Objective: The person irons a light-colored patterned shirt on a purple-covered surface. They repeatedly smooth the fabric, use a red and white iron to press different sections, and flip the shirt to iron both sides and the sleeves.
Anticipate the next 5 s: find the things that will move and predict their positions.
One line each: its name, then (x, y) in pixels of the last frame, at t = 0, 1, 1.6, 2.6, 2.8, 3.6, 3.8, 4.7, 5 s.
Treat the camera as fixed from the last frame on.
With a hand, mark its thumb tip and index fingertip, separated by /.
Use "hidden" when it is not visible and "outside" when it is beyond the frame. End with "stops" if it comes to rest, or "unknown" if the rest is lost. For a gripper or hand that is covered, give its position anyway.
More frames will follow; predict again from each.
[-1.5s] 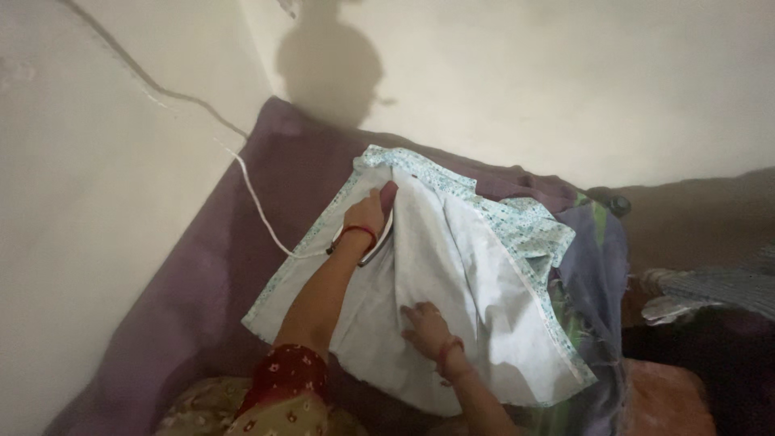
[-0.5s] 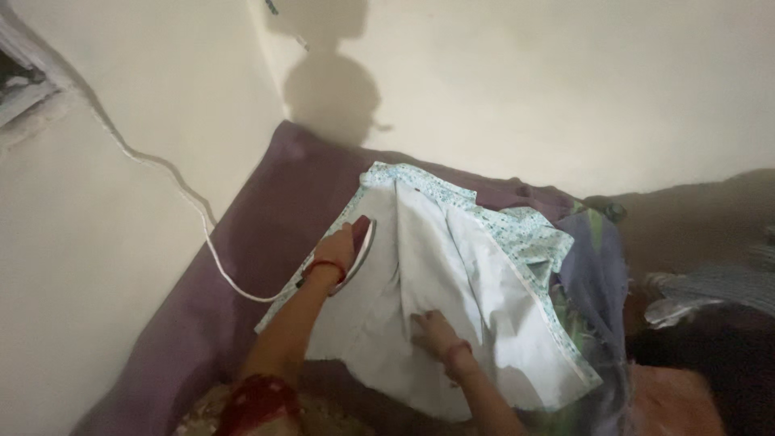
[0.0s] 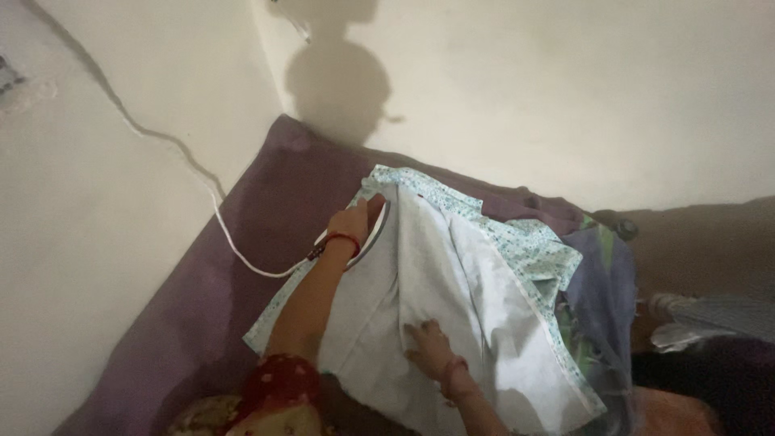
light blue patterned shirt: (436, 294) (436, 294) (429, 288) (495, 337) (516, 372) outside (512, 401) (530, 58) (443, 225)
red and white iron: (356, 233) (282, 217) (305, 224) stops
left hand: (361, 210)/(359, 208) (292, 195)/(289, 193) (346, 242)/(336, 223) (452, 387)/(453, 386) (435, 434)/(442, 418) (284, 332)/(313, 308) (233, 181)/(265, 176) (280, 60)/(285, 10) (294, 240)/(305, 227)
right hand: (407, 355)/(407, 328) (412, 354)/(411, 330) (409, 355)/(409, 328) (459, 407)/(445, 346) outside outside outside outside (591, 291)/(586, 281)

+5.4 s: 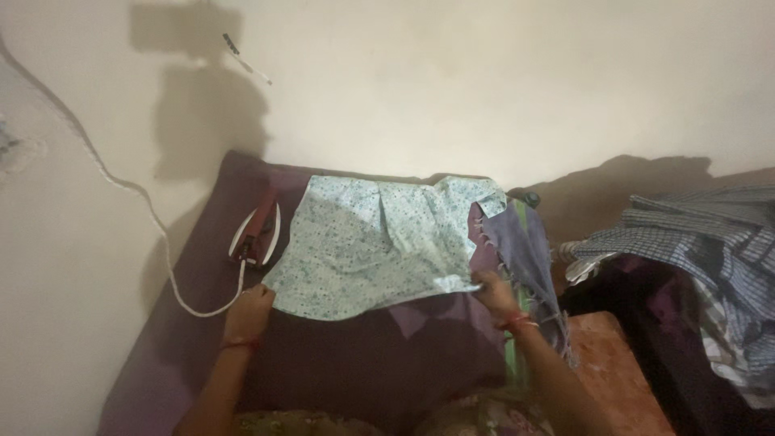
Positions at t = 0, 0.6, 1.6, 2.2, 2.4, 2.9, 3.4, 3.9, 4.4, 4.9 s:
light blue patterned shirt: (378, 242) (379, 254) (377, 256) (407, 277) (416, 291) (434, 286) (491, 293) (590, 373) (657, 317) (507, 243)
left hand: (264, 302)/(267, 298) (272, 331)/(275, 324) (288, 286)/(275, 278) (311, 392)/(305, 395) (319, 356)/(311, 359) (407, 326)/(398, 317) (450, 256)/(446, 235) (328, 186)/(331, 192) (482, 332)/(486, 303) (334, 181)/(332, 181)
right hand: (473, 292)/(470, 281) (460, 318)/(453, 310) (457, 309)/(463, 285) (500, 312)/(500, 314) (487, 316)/(487, 319) (392, 367)/(412, 333) (485, 236)/(480, 218) (714, 257)/(708, 239) outside (660, 131)/(651, 120)

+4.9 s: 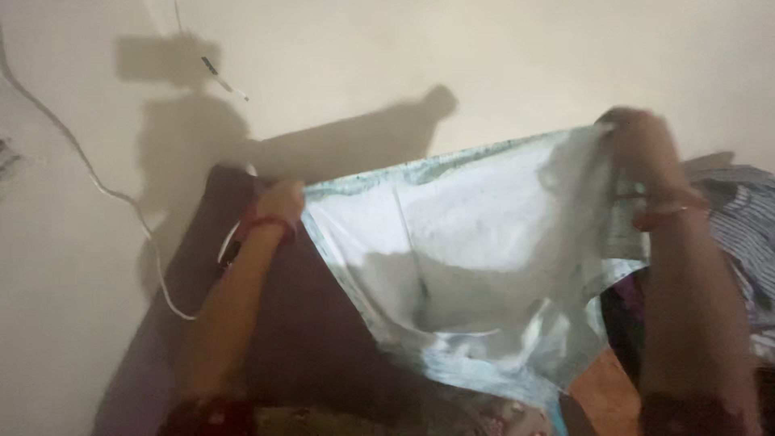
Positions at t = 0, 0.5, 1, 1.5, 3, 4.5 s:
light blue patterned shirt: (472, 248) (466, 154) (403, 269) (400, 289) (404, 264) (398, 268)
left hand: (302, 193)/(301, 192) (246, 119)/(252, 102) (253, 306)/(252, 294) (270, 313)/(274, 302) (337, 197)/(331, 197) (325, 236)/(306, 220)

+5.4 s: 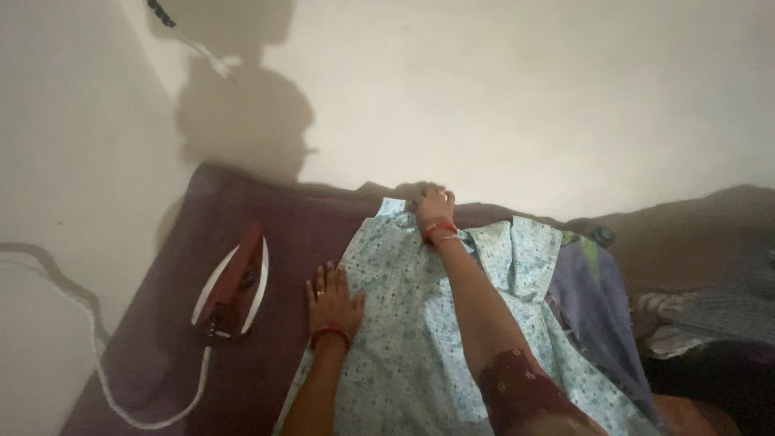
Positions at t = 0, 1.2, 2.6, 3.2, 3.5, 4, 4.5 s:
light blue patterned shirt: (442, 327) (456, 324) (467, 385) stops
red and white iron: (234, 286) (234, 286) (234, 286) (298, 379) (359, 417) (347, 402) (342, 305)
left hand: (363, 290)/(339, 267) (359, 216)/(348, 212) (305, 425)/(310, 408) outside (276, 429)/(272, 429) outside outside/(277, 434)
right hand: (414, 204)/(418, 195) (406, 343)/(412, 311) (295, 271)/(302, 263) (316, 331)/(313, 326) (374, 368)/(372, 364) (362, 364)/(366, 350) (353, 262)/(353, 264)

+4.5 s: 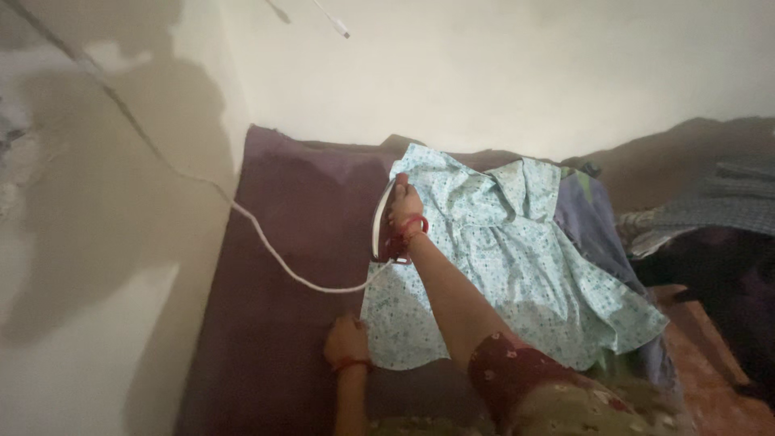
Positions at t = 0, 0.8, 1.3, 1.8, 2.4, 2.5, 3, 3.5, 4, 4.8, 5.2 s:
light blue patterned shirt: (496, 260) (496, 260) (496, 260) (496, 260) (496, 260) (496, 260) (496, 260) (496, 260) (496, 260) (496, 260) (521, 272)
red and white iron: (392, 220) (415, 328) (432, 229) (428, 278) (408, 318) (411, 287) (403, 259) (390, 347) (393, 249) (359, 190) (359, 190)
left hand: (359, 321)/(354, 323) (354, 310)/(349, 312) (356, 315)/(348, 316) (357, 312)/(350, 313) (347, 316)/(348, 317) (343, 313)/(343, 317) (332, 313)/(334, 315) (320, 312)/(320, 313) (323, 316)/(326, 309) (370, 317)/(360, 315) (385, 275)/(355, 275)
right hand: (399, 183)/(395, 189) (419, 295)/(417, 286) (443, 196)/(439, 202) (434, 243)/(428, 247) (417, 275)/(408, 277) (421, 248)/(413, 255) (420, 219)/(410, 227) (398, 299)/(392, 299) (404, 207)/(395, 214) (401, 341)/(398, 304) (412, 352)/(414, 318)

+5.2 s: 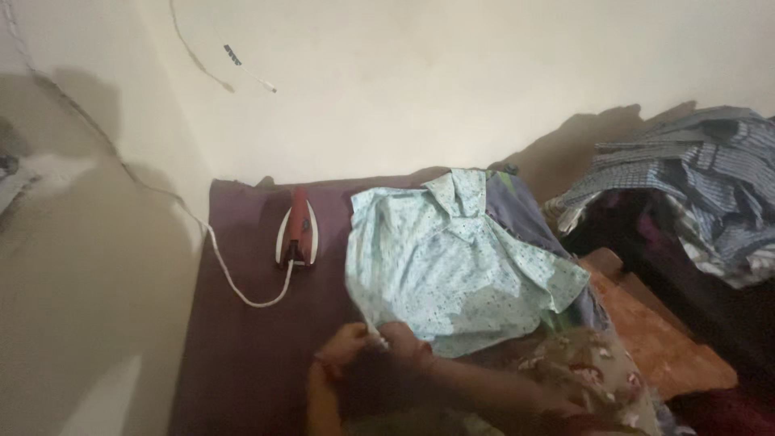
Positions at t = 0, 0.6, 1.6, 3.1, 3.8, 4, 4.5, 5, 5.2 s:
light blue patterned shirt: (451, 266) (458, 287) (465, 271) (538, 159) (493, 246) (495, 247) (482, 250) stops
left hand: (333, 293)/(305, 299) (385, 335)/(374, 319) (385, 248)/(388, 249) (333, 121)/(328, 130) (272, 328)/(260, 340) (274, 340)/(264, 341) (274, 340)/(262, 332) (286, 337)/(281, 335) (280, 345)/(273, 349)
right hand: (373, 361)/(371, 330) (428, 333)/(420, 326) (402, 299)/(405, 284) (582, 118)/(577, 104) (457, 290)/(443, 277) (459, 294)/(445, 284) (459, 282)/(455, 282) (423, 249)/(423, 247) (419, 246)/(421, 242)

